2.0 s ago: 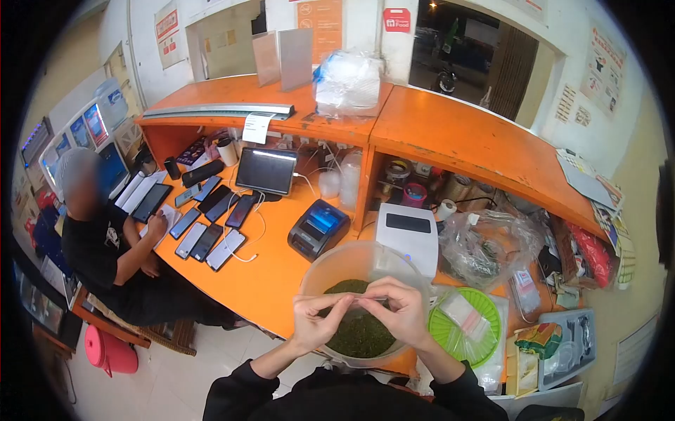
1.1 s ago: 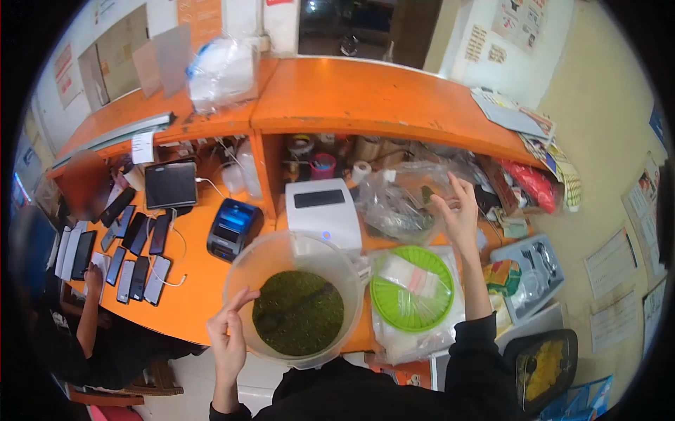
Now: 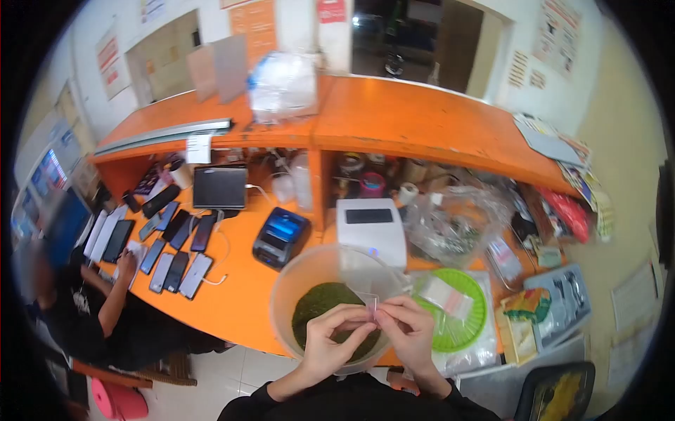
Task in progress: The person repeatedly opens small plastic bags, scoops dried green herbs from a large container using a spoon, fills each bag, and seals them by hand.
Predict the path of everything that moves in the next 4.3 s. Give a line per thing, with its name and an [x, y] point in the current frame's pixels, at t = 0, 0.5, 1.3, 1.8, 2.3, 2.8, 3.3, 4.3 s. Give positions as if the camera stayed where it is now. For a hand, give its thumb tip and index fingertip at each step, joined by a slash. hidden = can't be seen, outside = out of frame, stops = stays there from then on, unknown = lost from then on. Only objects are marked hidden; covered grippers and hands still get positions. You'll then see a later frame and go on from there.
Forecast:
small clear zip bag: [366, 305] [323, 307] [340, 297] [291, 283] [242, 315] [292, 314] [351, 308] [334, 319]
pink cloth: outside outside outside outside [493, 265] [490, 264] [484, 261] [484, 261]
left hand: [370, 326]/[372, 312] [339, 330]/[335, 328] [333, 299]/[330, 298] [280, 285]/[280, 292] [231, 323]/[229, 327] [242, 358]/[241, 361] [350, 322]/[342, 322] [327, 326]/[291, 290]
right hand: [377, 317]/[375, 306] [340, 332]/[337, 319] [481, 343]/[497, 335] outside/[510, 417] [494, 266]/[496, 261] [474, 242]/[477, 237] [369, 327]/[375, 303] [356, 322]/[350, 307]

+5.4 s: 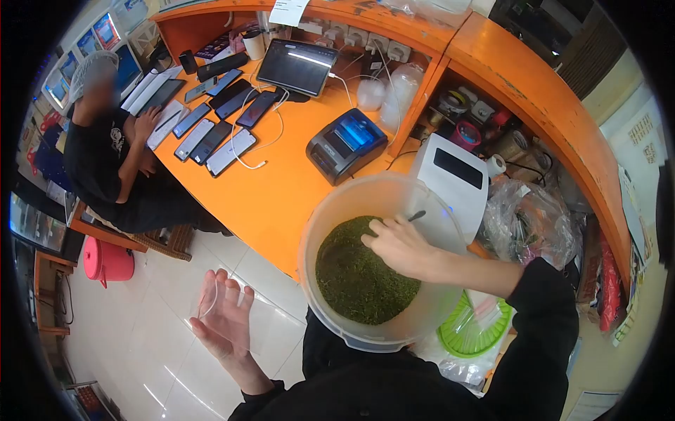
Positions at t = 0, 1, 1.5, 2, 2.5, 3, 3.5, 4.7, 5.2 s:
small clear zip bag: [224, 316] [222, 319] [259, 291] [383, 252] [378, 244] [353, 242] [377, 250] [537, 238] [541, 240]
black long-handled spoon: [392, 232] [382, 293] [379, 263] [414, 231] [420, 219] [424, 211] [378, 258] stops
left hand: [185, 322]/[210, 269] [180, 329]/[194, 274] [277, 306]/[251, 261] [405, 276]/[410, 228] [410, 272]/[401, 190] [376, 280]/[381, 232] [386, 267]/[391, 251] [418, 289]/[420, 230] [375, 287]/[361, 220]
right hand: [382, 246]/[378, 245] [402, 285]/[391, 287] [411, 263]/[393, 261] [458, 243]/[441, 233] [484, 259]/[476, 235] [480, 244]/[461, 231] [424, 247]/[418, 237] [568, 250]/[572, 231] [487, 313]/[494, 311]

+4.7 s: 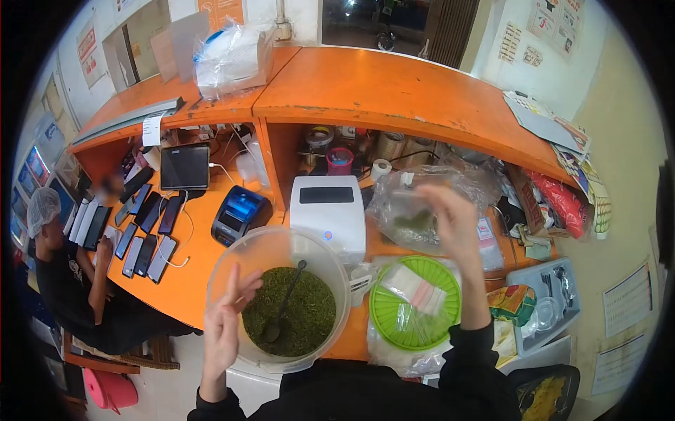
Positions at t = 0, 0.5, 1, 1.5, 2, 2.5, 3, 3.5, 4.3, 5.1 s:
small clear zip bag: [416, 214] [436, 211] [436, 211] hidden hidden hidden hidden hidden hidden hidden
small clear zip bag: hidden [420, 307] [401, 304] [333, 308] [269, 305] [274, 295] [252, 307] [170, 347] [176, 354] [181, 331]
black long-handled spoon: [286, 301] [286, 301] [286, 301] [286, 301] [286, 301] [286, 301] [285, 301] [285, 301] [294, 324] [286, 303]
left hand: [225, 301]/[239, 264] [241, 315]/[210, 273] [282, 320]/[275, 281] [318, 328]/[318, 324] [300, 333]/[290, 337] [280, 311]/[274, 317] [266, 319]/[242, 285] [172, 365]/[155, 318] [159, 367]/[152, 327] [195, 340]/[173, 312]
right hand: [430, 208]/[420, 190] [423, 300]/[432, 294] [409, 296]/[412, 295] [350, 312]/[356, 301] [308, 330]/[298, 320] [293, 306]/[278, 296] [254, 310]/[246, 298] [285, 299]/[282, 298] [297, 314]/[293, 323] [287, 292]/[278, 299]

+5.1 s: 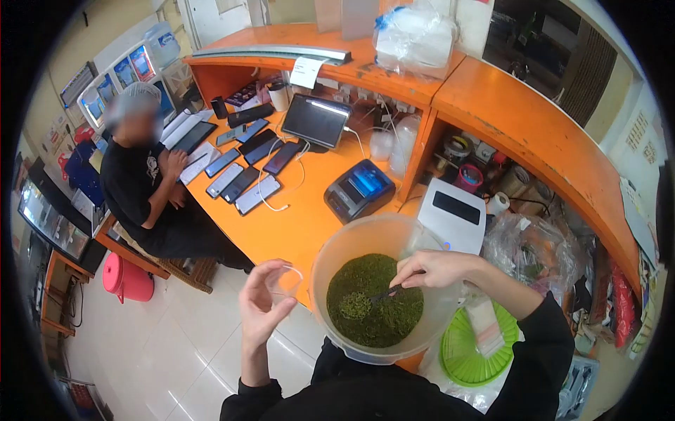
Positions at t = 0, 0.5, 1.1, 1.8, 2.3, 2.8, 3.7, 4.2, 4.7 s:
small clear zip bag: [283, 286] [299, 288] [373, 282] [359, 271] [366, 283] [380, 298] [525, 266] [539, 267] hidden
small clear zip bag: hidden hidden hidden hidden hidden hidden hidden [473, 346] [459, 313]
black long-handled spoon: [384, 294] [391, 313] [403, 261] [414, 238] [398, 291] stops
left hand: [296, 301]/[282, 263] [316, 308]/[296, 264] [382, 298]/[379, 260] [363, 287]/[361, 237] [378, 288]/[387, 281] [378, 287]/[386, 278] [388, 297]/[401, 269] [378, 304]/[391, 267] [416, 326]/[422, 281]
right hand: [405, 288]/[392, 291] [408, 310]/[396, 311] [426, 268]/[412, 261] [467, 260]/[458, 241] [397, 268]/[394, 259] [407, 292]/[406, 284] [549, 265]/[550, 257] [481, 337]/[492, 328] [490, 313]/[483, 304]

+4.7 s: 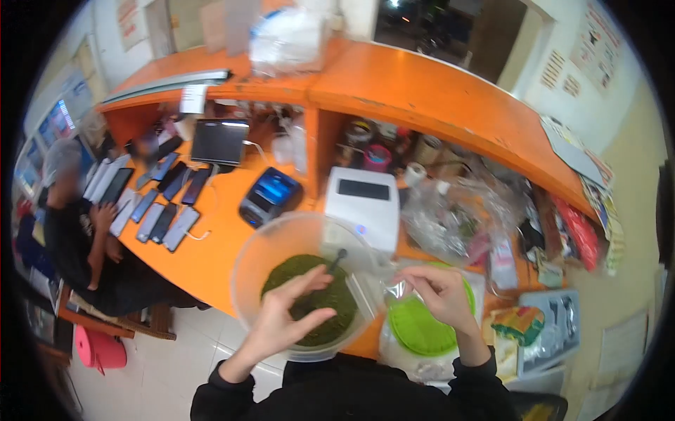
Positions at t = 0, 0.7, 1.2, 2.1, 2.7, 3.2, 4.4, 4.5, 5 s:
small clear zip bag: [378, 290] [278, 282] [295, 277] [291, 269] [217, 293] [204, 304] [205, 295] [214, 288] [288, 271]
black long-handled spoon: [329, 270] hidden hidden hidden [319, 292] [325, 313] [316, 284] [318, 264] [321, 248]
left hand: [332, 314]/[323, 269] [301, 302]/[293, 300] [291, 292]/[289, 291] [271, 283]/[217, 236] [237, 316]/[209, 265] [187, 324]/[189, 282] [213, 310]/[191, 268] [238, 300]/[202, 262] [301, 281]/[286, 242]
right hand: [412, 283]/[400, 276] [301, 300]/[295, 289] [307, 288]/[303, 283] [307, 291]/[308, 268] [317, 289]/[313, 282] [329, 306]/[325, 306] [320, 267]/[310, 274] [322, 250]/[308, 254] [334, 247]/[321, 240]

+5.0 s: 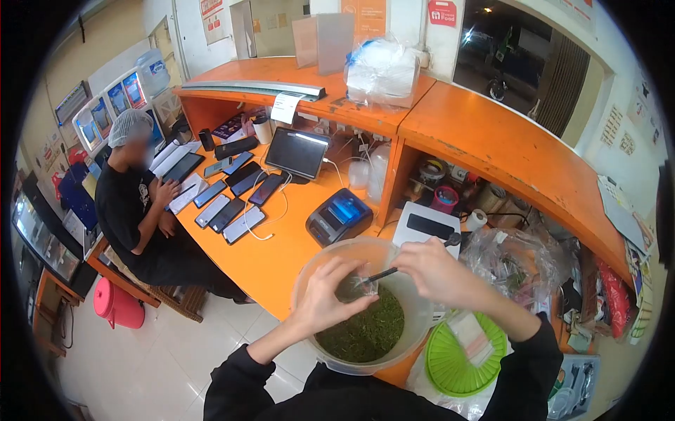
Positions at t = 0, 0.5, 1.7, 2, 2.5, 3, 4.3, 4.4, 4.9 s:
small clear zip bag: [355, 288] [343, 285] [344, 292] [347, 295] [354, 314] [519, 270] stops
black long-handled spoon: [384, 274] [380, 263] [361, 302] [356, 310] stops
pack of small zip bags with red stripe: [469, 338] [469, 338] [469, 338] [469, 338] [469, 338] [469, 338] [497, 335] [501, 333] [485, 336]
left hand: [369, 299]/[363, 262] [354, 304]/[351, 250] [348, 298]/[352, 286] [343, 287]/[350, 281] [359, 306]/[366, 306] [342, 303]/[348, 268] [346, 309]/[352, 281] [349, 310]/[354, 282] [361, 320]/[365, 293]
right hand: [405, 275]/[395, 267] [412, 276]/[403, 261] [370, 275]/[368, 267] [372, 292]/[372, 285] [378, 309]/[375, 305] [543, 277]/[551, 263] [524, 334]/[524, 335] [528, 332]/[526, 331] [495, 344]/[493, 345]

